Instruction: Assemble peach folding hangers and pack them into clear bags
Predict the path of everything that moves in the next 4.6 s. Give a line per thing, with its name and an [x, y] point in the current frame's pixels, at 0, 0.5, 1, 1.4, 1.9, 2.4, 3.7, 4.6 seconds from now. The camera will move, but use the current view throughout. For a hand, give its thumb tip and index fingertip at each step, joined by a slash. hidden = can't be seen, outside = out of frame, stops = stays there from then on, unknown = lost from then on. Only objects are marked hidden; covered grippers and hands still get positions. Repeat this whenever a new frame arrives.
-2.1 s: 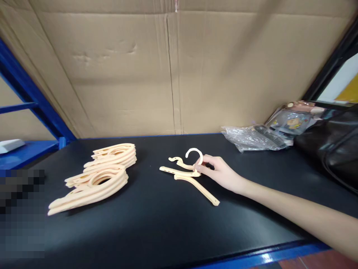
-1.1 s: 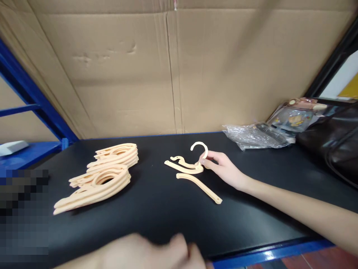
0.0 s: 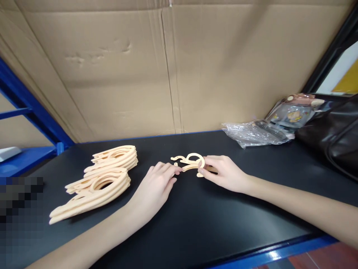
peach hanger hook: [199, 160] [199, 157] [199, 160] [199, 166] [197, 166] [197, 165] [197, 169] [197, 171]
peach hanger inner arm: [176, 166] [172, 185] [172, 191] [174, 193] [175, 191] [178, 188] [181, 192] [182, 195]
left hand: [172, 176]/[182, 174] [183, 186]/[179, 182] [187, 190]/[182, 193] [186, 191]/[181, 195] [185, 191]/[182, 191] [193, 189]/[183, 190] [192, 193]/[186, 196] [189, 195]/[182, 202]
right hand: [199, 170]/[198, 173] [198, 166]/[197, 169] [196, 170]/[197, 176] [197, 176]/[192, 165] [195, 175]/[190, 166] [194, 175]/[190, 165] [194, 179]/[190, 169] [192, 184]/[191, 172]

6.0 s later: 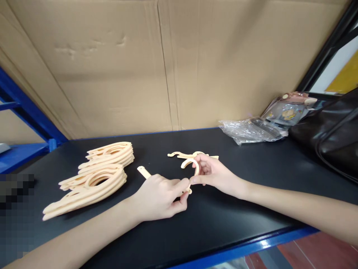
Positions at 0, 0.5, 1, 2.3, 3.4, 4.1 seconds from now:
peach hanger hook: [194, 167] [196, 165] [197, 164] [193, 166] [198, 169] [179, 149]
peach hanger inner arm: [145, 173] [145, 175] [145, 175] [146, 176] [146, 179] [167, 175]
left hand: [183, 191]/[181, 197] [189, 189]/[181, 194] [190, 189]/[181, 193] [190, 188]/[183, 192] [193, 195]/[184, 192] [181, 168]/[183, 159]
right hand: [188, 183]/[196, 170] [191, 179]/[200, 169] [192, 177]/[192, 164] [189, 178]/[189, 168] [192, 186]/[193, 178] [196, 160]/[195, 160]

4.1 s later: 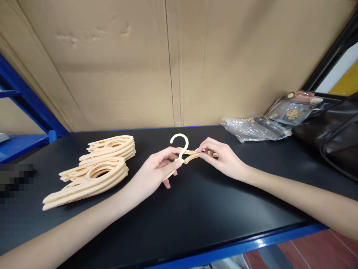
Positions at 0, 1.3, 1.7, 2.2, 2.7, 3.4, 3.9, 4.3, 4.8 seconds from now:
peach hanger hook: [182, 143] [182, 148] [182, 148] [184, 149] [185, 151] [196, 151] stops
peach hanger inner arm: [169, 168] [164, 180] [163, 181] [164, 182] [169, 182] [175, 186] stops
peach hanger inner arm: [197, 155] [199, 168] [201, 172] [203, 172] [202, 174] stops
left hand: [185, 161]/[186, 153] [183, 165]/[186, 159] [184, 165]/[188, 163] [185, 168]/[189, 170] [190, 170]/[189, 173] [191, 170]/[194, 183] stops
right hand: [199, 154]/[198, 155] [198, 162]/[195, 168] [196, 165]/[193, 166] [194, 176]/[197, 168] [194, 181]/[195, 172] [195, 186]/[187, 173] stops

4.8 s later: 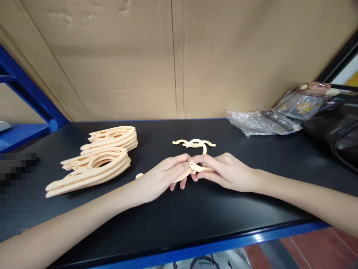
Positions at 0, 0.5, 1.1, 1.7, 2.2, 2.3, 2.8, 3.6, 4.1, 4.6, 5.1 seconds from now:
peach hanger hook: [201, 145] [200, 144] [200, 144] [196, 142] [196, 145] [196, 145] [198, 139] [172, 130] [188, 141] [192, 147] [194, 151]
peach hanger inner arm: [178, 178] [177, 179] [178, 178] [180, 177] [178, 177] [178, 177] [170, 175] [174, 169] [180, 173] [182, 175] [174, 170]
peach hanger inner arm: [206, 169] [206, 170] [207, 169] [208, 157] [213, 151] [212, 151] [216, 153] [212, 158] [214, 155] [214, 159] [217, 161]
left hand: [195, 162]/[196, 176] [196, 165]/[197, 175] [198, 164]/[197, 176] [198, 167]/[198, 169] [196, 166]/[198, 168] [196, 166]/[198, 168] [188, 158]/[194, 168] [188, 146]/[189, 150] [196, 161]/[198, 161] [196, 169]/[196, 170] [197, 174]/[195, 175]
right hand: [199, 175]/[189, 165] [199, 176]/[186, 163] [199, 176]/[188, 164] [213, 160]/[196, 151] [219, 155]/[201, 145] [218, 154]/[201, 145] [213, 158]/[204, 145] [202, 164]/[210, 162] [200, 164]/[204, 167] [202, 167]/[203, 169] [201, 171]/[202, 173]

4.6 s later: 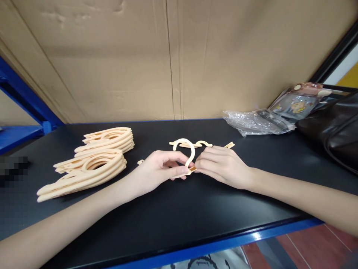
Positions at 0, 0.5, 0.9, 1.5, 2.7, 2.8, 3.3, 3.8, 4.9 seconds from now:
peach hanger hook: [188, 148] [190, 152] [192, 154] [186, 143] [187, 142] [187, 140] [202, 137] [206, 138] [208, 138]
peach hanger inner arm: [178, 176] [170, 171] [168, 174] [169, 174] [174, 171] [175, 169] [189, 156] [188, 156] [192, 158]
peach hanger inner arm: [210, 160] [213, 161] [213, 162] [202, 166] [205, 167] [205, 165] [218, 150] [216, 150] [245, 151]
peach notched hanger end piece: [181, 143] [181, 143] [181, 143] [181, 143] [181, 143] [181, 143] [181, 143] [175, 143] [159, 130]
left hand: [192, 170]/[192, 171] [193, 175]/[191, 176] [193, 175]/[192, 179] [190, 161]/[189, 163] [189, 160]/[192, 164] [188, 159]/[193, 159] [180, 158]/[182, 156] [183, 165]/[177, 148] [156, 132]/[154, 133]
right hand: [198, 167]/[199, 170] [197, 171]/[199, 173] [198, 173]/[201, 175] [194, 172]/[196, 169] [195, 170]/[194, 164] [196, 167]/[194, 159] [211, 150]/[209, 141] [217, 151]/[214, 148] [205, 158]/[203, 153]

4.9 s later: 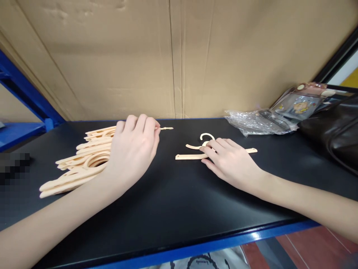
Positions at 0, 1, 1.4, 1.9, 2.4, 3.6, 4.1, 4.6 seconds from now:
peach hanger hook: [209, 137] [211, 139] [209, 140] [222, 133] [218, 135] [228, 136] [222, 139] [224, 137]
peach hanger inner arm: [193, 157] [197, 157] [200, 161] [202, 161] [200, 167] [203, 168] [203, 167] [203, 162]
peach hanger inner arm: [246, 151] [243, 151] [242, 151] [242, 150] [240, 153] [252, 162] [255, 167] [249, 159]
peach notched hanger end piece: [160, 129] [178, 153] [177, 155] [171, 163] [173, 168] [176, 162] [176, 162] [180, 164]
left hand: [157, 130]/[155, 131] [183, 153]/[175, 158] [184, 157]/[176, 160] [189, 169]/[170, 170] [196, 177]/[177, 173] [193, 175]/[178, 175] [193, 174]/[185, 169] [185, 167]/[189, 162]
right hand: [206, 157]/[204, 152] [202, 158]/[202, 161] [195, 166]/[198, 162] [195, 166]/[205, 165] [196, 174]/[204, 171] [196, 174]/[205, 172] [195, 173]/[203, 171] [195, 167]/[204, 166]

